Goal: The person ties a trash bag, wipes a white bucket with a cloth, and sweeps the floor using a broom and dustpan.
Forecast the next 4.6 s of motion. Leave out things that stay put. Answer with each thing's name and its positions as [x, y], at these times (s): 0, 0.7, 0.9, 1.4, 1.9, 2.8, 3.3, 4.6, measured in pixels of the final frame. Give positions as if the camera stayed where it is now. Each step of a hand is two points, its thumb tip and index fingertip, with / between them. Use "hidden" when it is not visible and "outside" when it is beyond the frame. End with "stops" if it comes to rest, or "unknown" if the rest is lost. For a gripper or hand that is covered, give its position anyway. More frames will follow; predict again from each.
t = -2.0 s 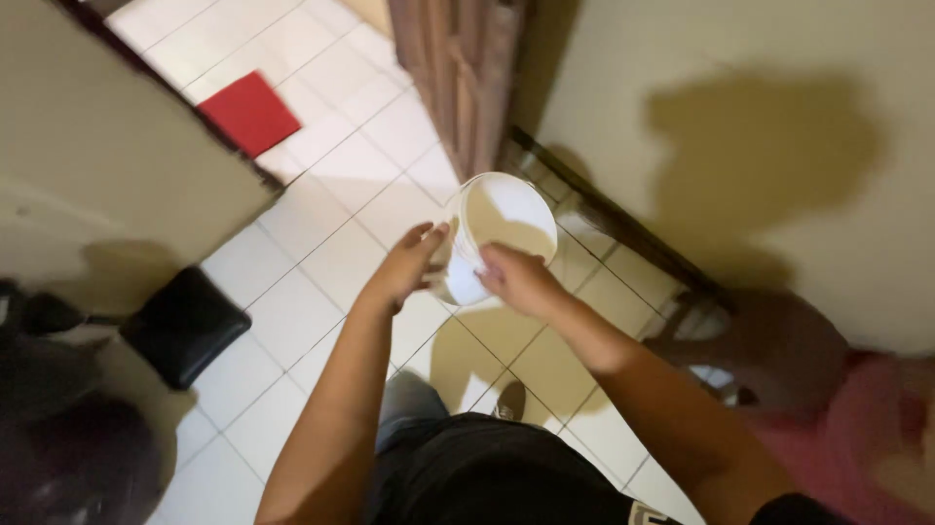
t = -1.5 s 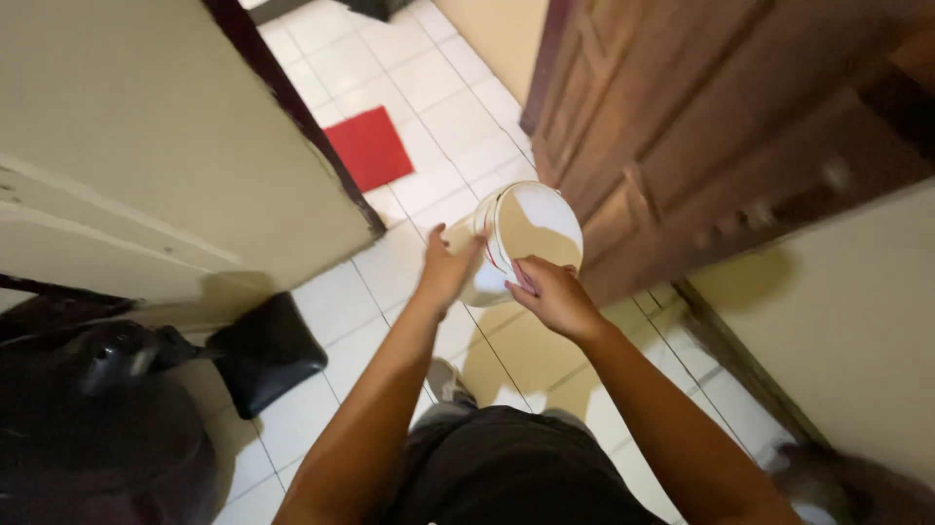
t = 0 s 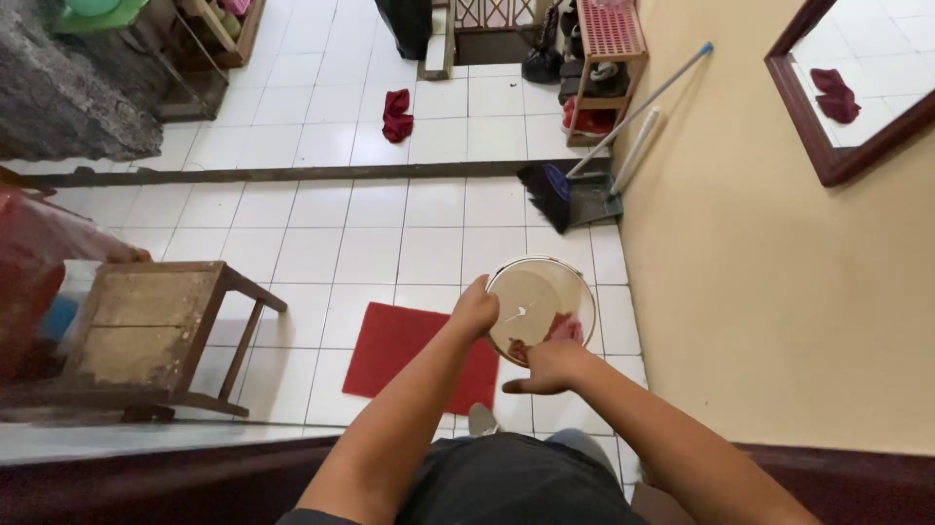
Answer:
white plastic bucket: [541, 311] [530, 127] [521, 96] outside outside outside outside outside
pink cloth: [555, 335] [550, 141] [547, 93] outside outside outside outside outside
left hand: [490, 295]/[493, 277] [501, 135]/[492, 145] [498, 103]/[483, 120] outside outside outside outside outside
right hand: [511, 389]/[527, 354] [542, 159]/[539, 165] [554, 117]/[552, 121] [479, 0]/[474, 7] outside outside outside outside

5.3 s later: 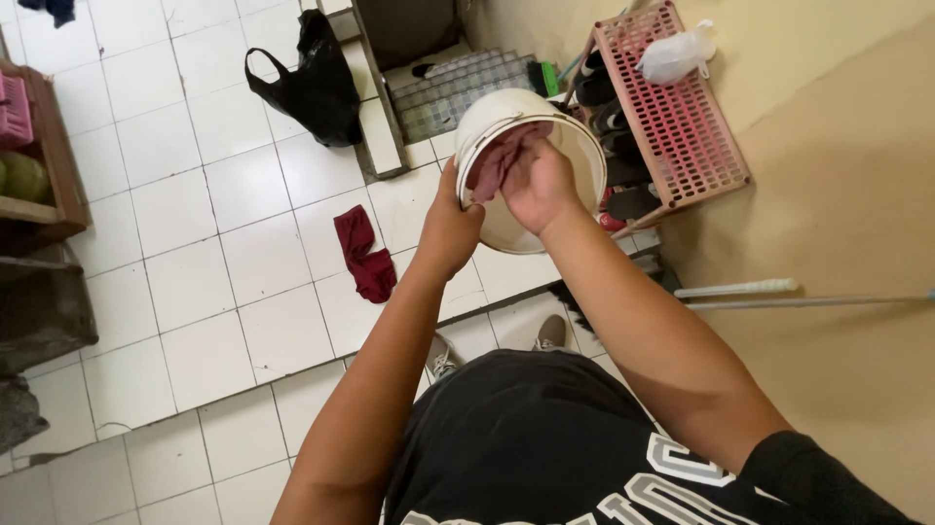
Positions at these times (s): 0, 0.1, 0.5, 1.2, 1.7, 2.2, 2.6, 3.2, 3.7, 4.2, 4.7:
white plastic bucket: [529, 168] [510, 154] [502, 126] [479, 163] [493, 165] [500, 136] [504, 164] [496, 126] [524, 138] [543, 203] [513, 170]
pink cloth: [501, 157] [478, 182] [508, 135] [547, 146] [533, 168] [547, 141] [519, 134] [548, 119] [544, 125] [541, 130] [540, 167]
left hand: [473, 207]/[451, 153] [466, 198]/[443, 142] [463, 183]/[436, 121] [417, 194]/[410, 139] [478, 141]/[492, 149] [476, 157]/[487, 143] [502, 180]/[500, 169] [413, 154]/[436, 139] [420, 130]/[437, 116] [513, 182]/[496, 190] [438, 158]/[464, 164]
right hand: [512, 143]/[496, 136] [491, 146]/[477, 141] [509, 96]/[489, 95] [551, 153]/[561, 113] [533, 191]/[545, 146] [528, 166]/[546, 115] [543, 109]/[532, 80] [533, 149]/[544, 102] [585, 105]/[582, 97] [540, 140]/[543, 156] [511, 182]/[502, 140]

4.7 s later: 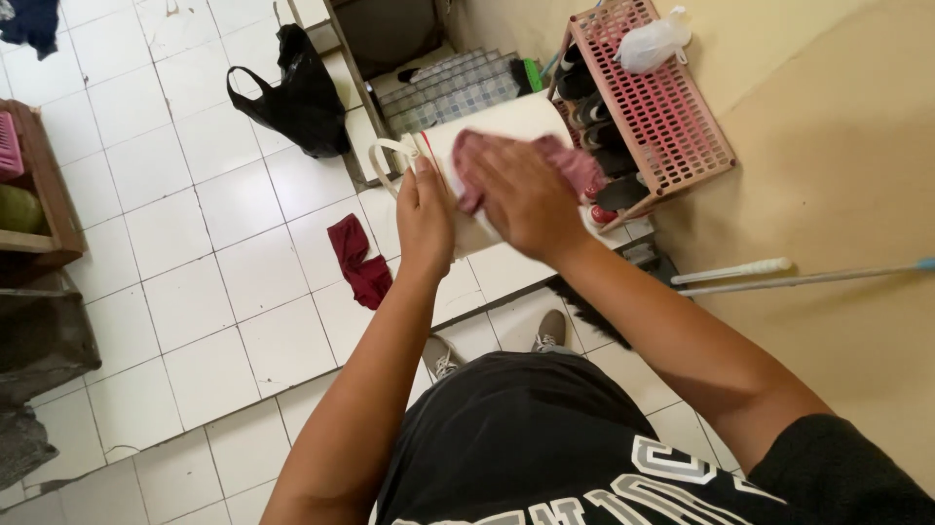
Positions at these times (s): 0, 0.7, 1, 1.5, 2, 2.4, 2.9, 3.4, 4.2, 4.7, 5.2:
white plastic bucket: [494, 168] [446, 174] [451, 161] [447, 140] [509, 180] [532, 191] [481, 110] [463, 176] [455, 177] [435, 194] [491, 174]
pink cloth: [519, 163] [505, 174] [511, 136] [580, 156] [510, 164] [549, 124] [526, 193] [489, 130] [522, 217] [525, 224] [482, 237]
left hand: [419, 161]/[446, 165] [359, 180]/[388, 180] [355, 171]/[386, 168] [375, 153]/[401, 155] [446, 158]/[458, 182] [461, 169]/[455, 196] [383, 153]/[415, 138] [414, 188]/[435, 185] [505, 242]/[486, 223] [412, 240]/[378, 222] [450, 224]/[419, 165]
right hand: [491, 180]/[479, 139] [532, 163]/[510, 159] [546, 136]/[527, 137] [611, 132]/[589, 131] [479, 179]/[471, 128] [575, 62]/[515, 92] [561, 138]/[530, 127] [472, 157]/[458, 127] [510, 196]/[508, 189] [524, 183]/[515, 193] [455, 207]/[458, 224]

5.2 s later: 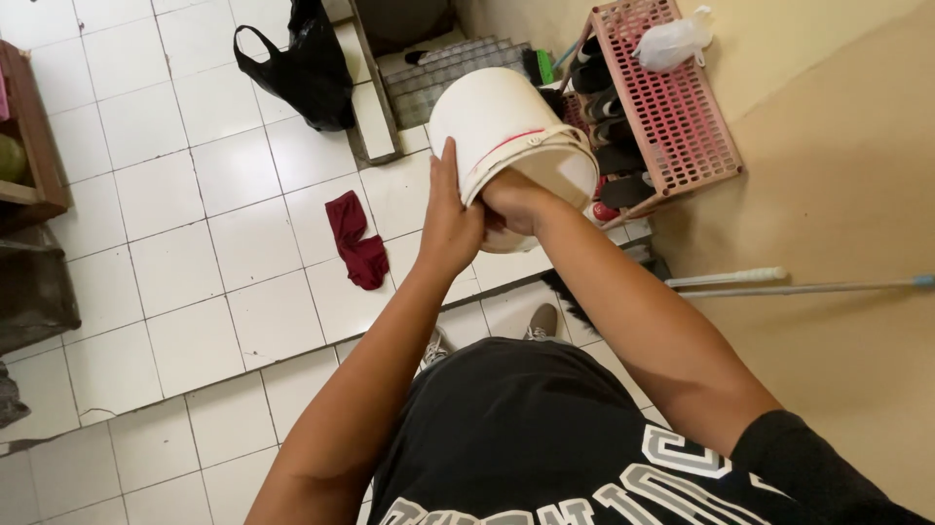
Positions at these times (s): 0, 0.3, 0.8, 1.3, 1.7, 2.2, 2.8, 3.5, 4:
white plastic bucket: [511, 155] [541, 133] [530, 168] [528, 160] [496, 142] [498, 138] [518, 147] [450, 137] [475, 161]
pink cloth: [494, 219] [516, 168] [495, 173] [475, 178] [460, 182] [452, 135] [462, 156] [473, 179] [456, 166]
left hand: [465, 202]/[439, 138] [489, 211]/[457, 149] [482, 210]/[453, 168] [488, 209]/[449, 163] [446, 195]/[415, 144] [458, 189]/[441, 140] [454, 179]/[438, 124] [400, 169]/[375, 118] [442, 212]/[430, 169]
right hand: [470, 186]/[470, 204] [465, 173]/[453, 169] [491, 197]/[489, 185] [463, 152]/[462, 141] [463, 195]/[442, 168] [481, 117]/[469, 102] [456, 130]/[457, 126] [475, 190]/[478, 179] [471, 167]/[447, 169]

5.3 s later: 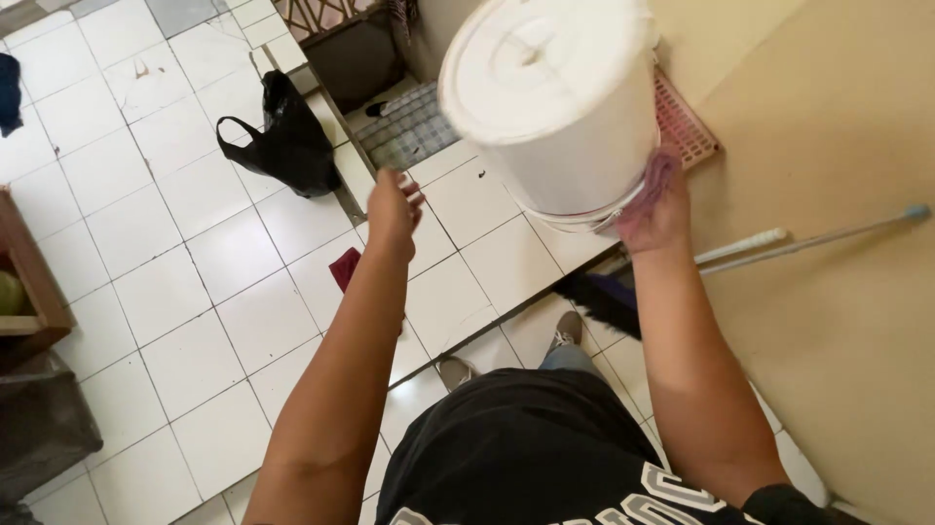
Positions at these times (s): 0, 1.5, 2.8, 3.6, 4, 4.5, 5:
white plastic bucket: [552, 105] [486, 88] [398, 114] [496, 189] [579, 185] [638, 81] [671, 76]
pink cloth: [647, 193] [509, 200] [556, 79] [499, 111] [649, 257] [692, 125] [692, 125]
broom with blue-tipped handle: [748, 258] [748, 258] [748, 258] [748, 258] [748, 258] [748, 258] [773, 246]
left hand: [392, 164]/[407, 171] [389, 160]/[415, 131] [322, 169]/[361, 155] [442, 168]/[424, 134] [591, 143]/[569, 109] [666, 101]/[666, 93] [688, 106]/[695, 93]
right hand: [662, 148]/[636, 130] [525, 138]/[482, 150] [586, 76]/[546, 70] [541, 122]/[526, 112] [670, 238]/[655, 232] [736, 239]/[728, 245] [786, 242]/[798, 256]

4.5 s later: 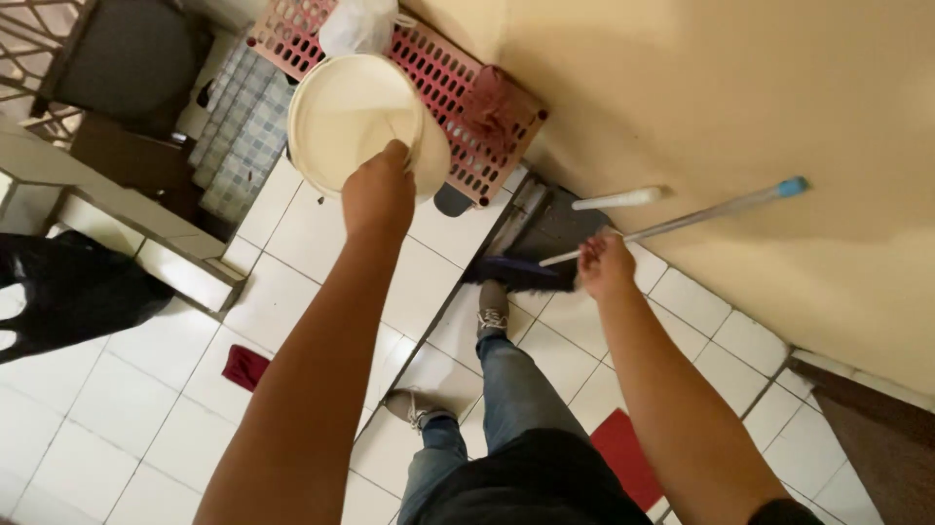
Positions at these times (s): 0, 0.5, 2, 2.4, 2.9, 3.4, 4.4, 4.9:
white plastic bucket: [365, 128] [416, 80] [407, 100] [407, 100] hidden hidden hidden hidden
broom with blue-tipped handle: [631, 238] [643, 221] [654, 475] outside outside outside outside outside
gray dustpan with white handle: [544, 229] [544, 229] [564, 248] [638, 333] [709, 446] outside outside outside
left hand: [403, 172]/[398, 158] [448, 142]/[447, 122] [568, 261]/[548, 246] [611, 392]/[599, 384] [747, 509]/[721, 501] outside outside outside
right hand: [599, 226]/[594, 231] [654, 216]/[674, 217] [663, 508]/[650, 484] outside outside outside outside outside

